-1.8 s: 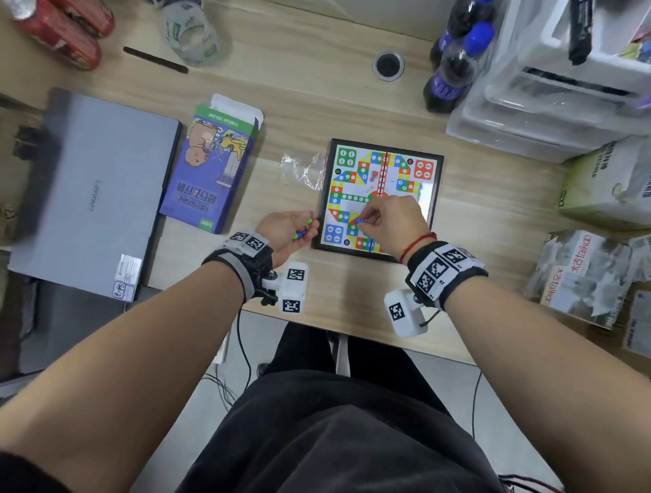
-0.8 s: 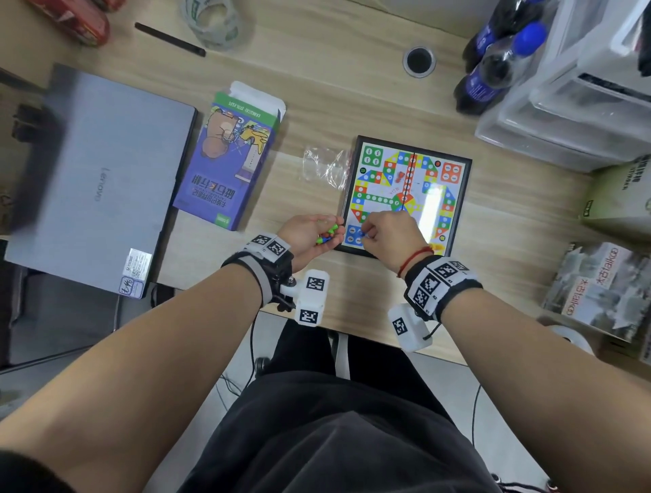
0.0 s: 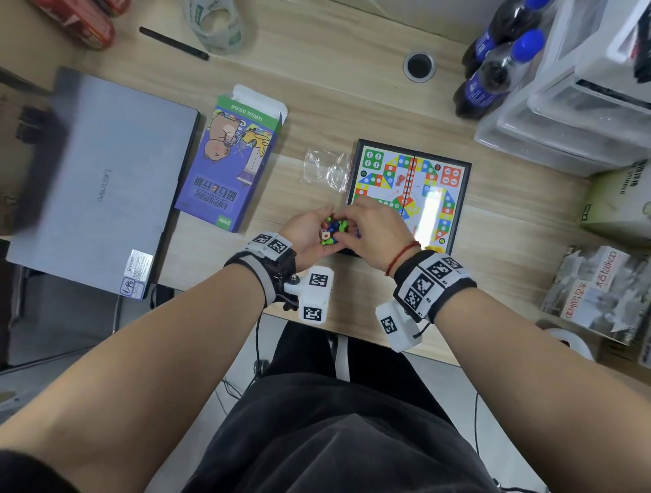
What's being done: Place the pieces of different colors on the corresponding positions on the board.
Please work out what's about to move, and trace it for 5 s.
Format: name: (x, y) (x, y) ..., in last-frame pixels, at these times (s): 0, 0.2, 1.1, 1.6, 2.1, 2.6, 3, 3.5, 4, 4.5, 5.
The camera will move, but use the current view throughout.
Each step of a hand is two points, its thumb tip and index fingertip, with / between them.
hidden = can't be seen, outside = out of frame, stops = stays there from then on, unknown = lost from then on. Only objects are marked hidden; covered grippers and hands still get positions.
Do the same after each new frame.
handful of small colored game pieces: (333, 229) (334, 229) (316, 243) (315, 241) (317, 241) (324, 241) (324, 238) (316, 238) (321, 242) (326, 238) (326, 230)
small white die: (325, 235) (327, 236) hidden hidden hidden (317, 240) (319, 239) (310, 242) (314, 247) (318, 242) (321, 232)
blue game piece: hidden hidden (358, 220) (357, 233) (353, 232) (353, 232) (352, 232) (351, 232) (351, 232) (351, 232) hidden
left hand: (330, 206)/(345, 216) (331, 206)/(346, 214) (319, 217)/(330, 231) (318, 217)/(328, 230) (321, 216)/(332, 229) (323, 214)/(335, 221) (326, 211)/(338, 220) (317, 213)/(331, 225) (321, 219)/(334, 231) (328, 216)/(340, 228) (327, 207)/(344, 217)
right hand: (337, 233)/(335, 218) (338, 231)/(338, 219) (359, 222)/(357, 217) (353, 233)/(350, 230) (351, 236)/(346, 229) (325, 236)/(326, 232) (333, 233)/(327, 228) (362, 229)/(366, 231) (358, 245)/(363, 240) (358, 246)/(362, 243) (332, 241)/(331, 233)

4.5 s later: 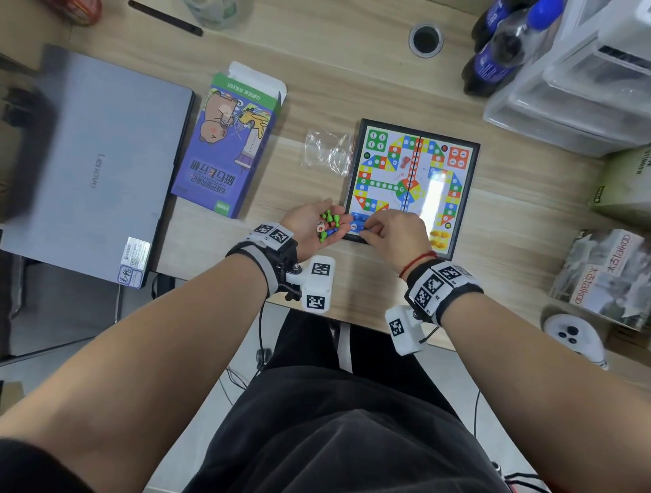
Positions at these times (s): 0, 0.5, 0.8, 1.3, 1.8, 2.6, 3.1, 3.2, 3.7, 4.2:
handful of small colored game pieces: (329, 224) (328, 214) (329, 217) (331, 218) (316, 228) (322, 223) (331, 213) (330, 213) (339, 202) (372, 181)
small white die: (320, 228) (323, 217) (325, 218) (324, 223) (310, 230) (315, 226) (323, 216) (323, 215) (331, 204) (364, 182)
red game piece: hidden hidden hidden hidden hidden hidden hidden (382, 205) (399, 175) (447, 164)
left hand: (330, 201)/(343, 212) (330, 191)/(347, 201) (331, 194)/(346, 204) (332, 197)/(345, 205) (318, 206)/(330, 217) (323, 201)/(335, 212) (331, 190)/(344, 202) (330, 189)/(344, 201) (342, 179)/(353, 190) (381, 159)/(390, 172)
right hand: (362, 231)/(365, 228) (335, 226)/(334, 217) (338, 225)/(339, 220) (352, 212)/(347, 210) (360, 229)/(350, 217) (352, 230)/(351, 219) (383, 207)/(377, 196) (388, 205)/(381, 196) (412, 172)/(399, 167) (447, 169)/(442, 165)

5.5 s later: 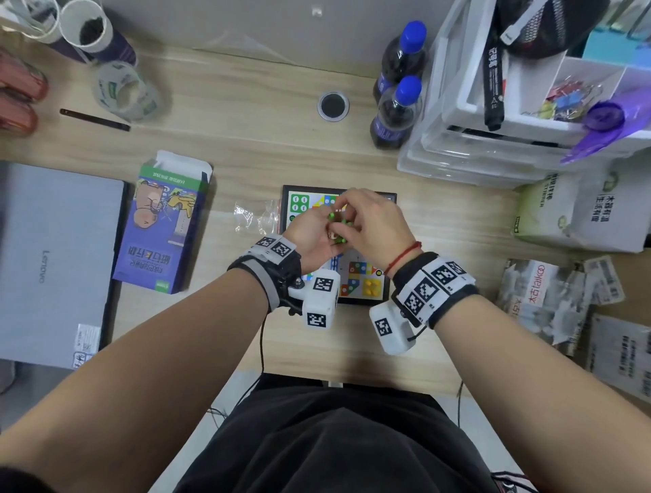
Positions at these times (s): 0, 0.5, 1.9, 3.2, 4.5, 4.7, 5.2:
handful of small colored game pieces: (337, 226) (331, 225) (331, 230) (328, 225) (324, 227) (326, 223) (331, 218)
small white die: hidden (329, 235) (325, 234) (322, 230) (319, 231) (322, 225) (325, 222)
right hand: (336, 227)/(336, 212) (337, 224)/(332, 224) (384, 217)/(381, 209) (387, 201)/(382, 199) (376, 200)/(375, 195) (340, 215)/(341, 214) (349, 205)/(343, 203)

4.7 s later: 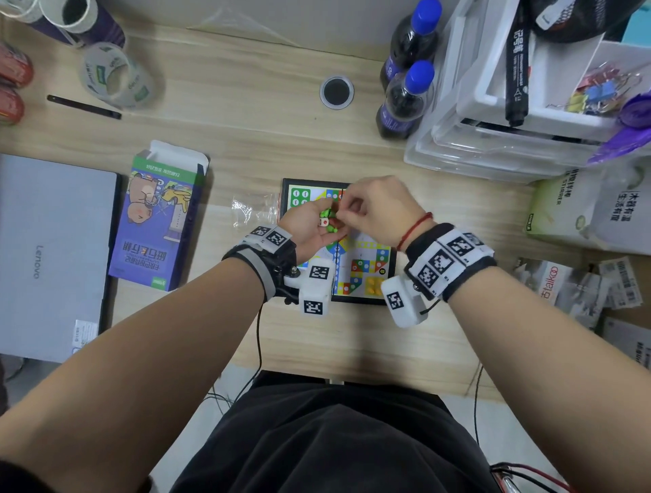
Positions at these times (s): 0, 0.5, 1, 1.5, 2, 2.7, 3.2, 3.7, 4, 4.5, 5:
handful of small colored game pieces: (329, 220) (334, 214) (327, 219) (335, 216) (332, 215) (293, 217) (279, 221) (274, 218) (277, 221) (285, 215) (280, 218)
small white die: (324, 222) (327, 218) (320, 224) (328, 221) (325, 222) (286, 225) (277, 225) (275, 225) (274, 225) (282, 220) (280, 220)
red game piece: hidden (343, 196) (388, 199) (385, 195) (383, 197) (381, 202) (381, 202) hidden hidden hidden hidden
green game piece: hidden hidden hidden hidden hidden hidden hidden hidden hidden (285, 209) (306, 189)
left hand: (334, 203)/(343, 205) (337, 197)/(347, 201) (331, 203)/(340, 211) (341, 200)/(350, 207) (335, 198)/(345, 207) (292, 202)/(305, 201) (287, 216)/(295, 211) (276, 209)/(282, 208) (275, 219)/(285, 210) (277, 206)/(291, 203) (277, 207)/(289, 203)
right hand: (344, 213)/(344, 212) (353, 202)/(347, 200) (392, 203)/(386, 200) (383, 197)/(377, 191) (361, 189)/(362, 186) (303, 220)/(295, 210) (286, 225)/(287, 221) (316, 205)/(306, 200) (309, 207)/(298, 198) (284, 212)/(281, 204) (313, 188)/(307, 185)

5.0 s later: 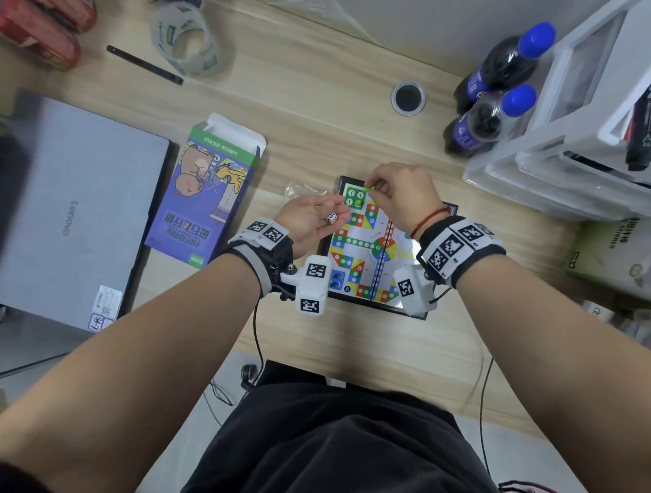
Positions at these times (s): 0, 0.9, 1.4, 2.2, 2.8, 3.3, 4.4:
handful of small colored game pieces: (332, 215) (334, 203) (340, 210) (332, 205) (339, 207) hidden hidden
green game piece: hidden hidden hidden (335, 203) (342, 203) (349, 202) hidden
left hand: (333, 204)/(342, 202) (324, 182)/(347, 192) (340, 201)/(353, 198) (330, 197)/(333, 195) (336, 199)/(344, 199) stops
right hand: (374, 191)/(367, 187) (337, 209)/(334, 196) (346, 199)/(345, 196) (353, 197)/(345, 189) (344, 207)/(342, 201) (357, 203)/(358, 201) (333, 210)/(343, 200)

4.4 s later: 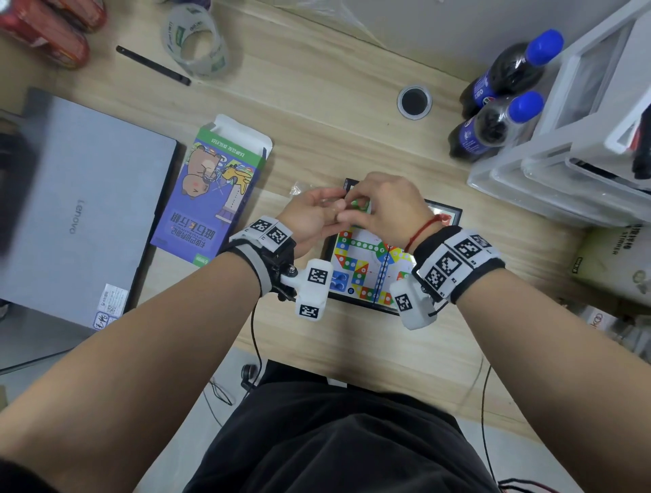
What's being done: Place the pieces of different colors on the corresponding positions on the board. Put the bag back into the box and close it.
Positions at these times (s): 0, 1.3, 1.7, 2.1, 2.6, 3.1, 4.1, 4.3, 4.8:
purple and green game box: (211, 193) (211, 193) (211, 193) (211, 193) (211, 193) (211, 193) (225, 183) (243, 178) (271, 163)
small clear plastic bag: (301, 189) (301, 189) (301, 189) (301, 189) (301, 189) (315, 203) (300, 173) (285, 144) hidden
small white die: hidden (399, 242) (383, 236) (403, 246) (388, 249) hidden hidden hidden hidden
left hand: (343, 204)/(344, 195) (365, 224)/(357, 216) (379, 241)/(378, 239) (332, 225)/(326, 209) (294, 231)/(285, 208) (296, 219)/(293, 207) (257, 215)/(207, 143) (268, 221)/(249, 128) (309, 225)/(270, 47)
right hand: (339, 212)/(348, 202) (396, 252)/(400, 245) (379, 248)/(382, 238) (410, 254)/(407, 246) (388, 256)/(391, 249) (358, 230)/(364, 215) (318, 174)/(302, 170) (301, 148)/(287, 141) (343, 133)/(302, 136)

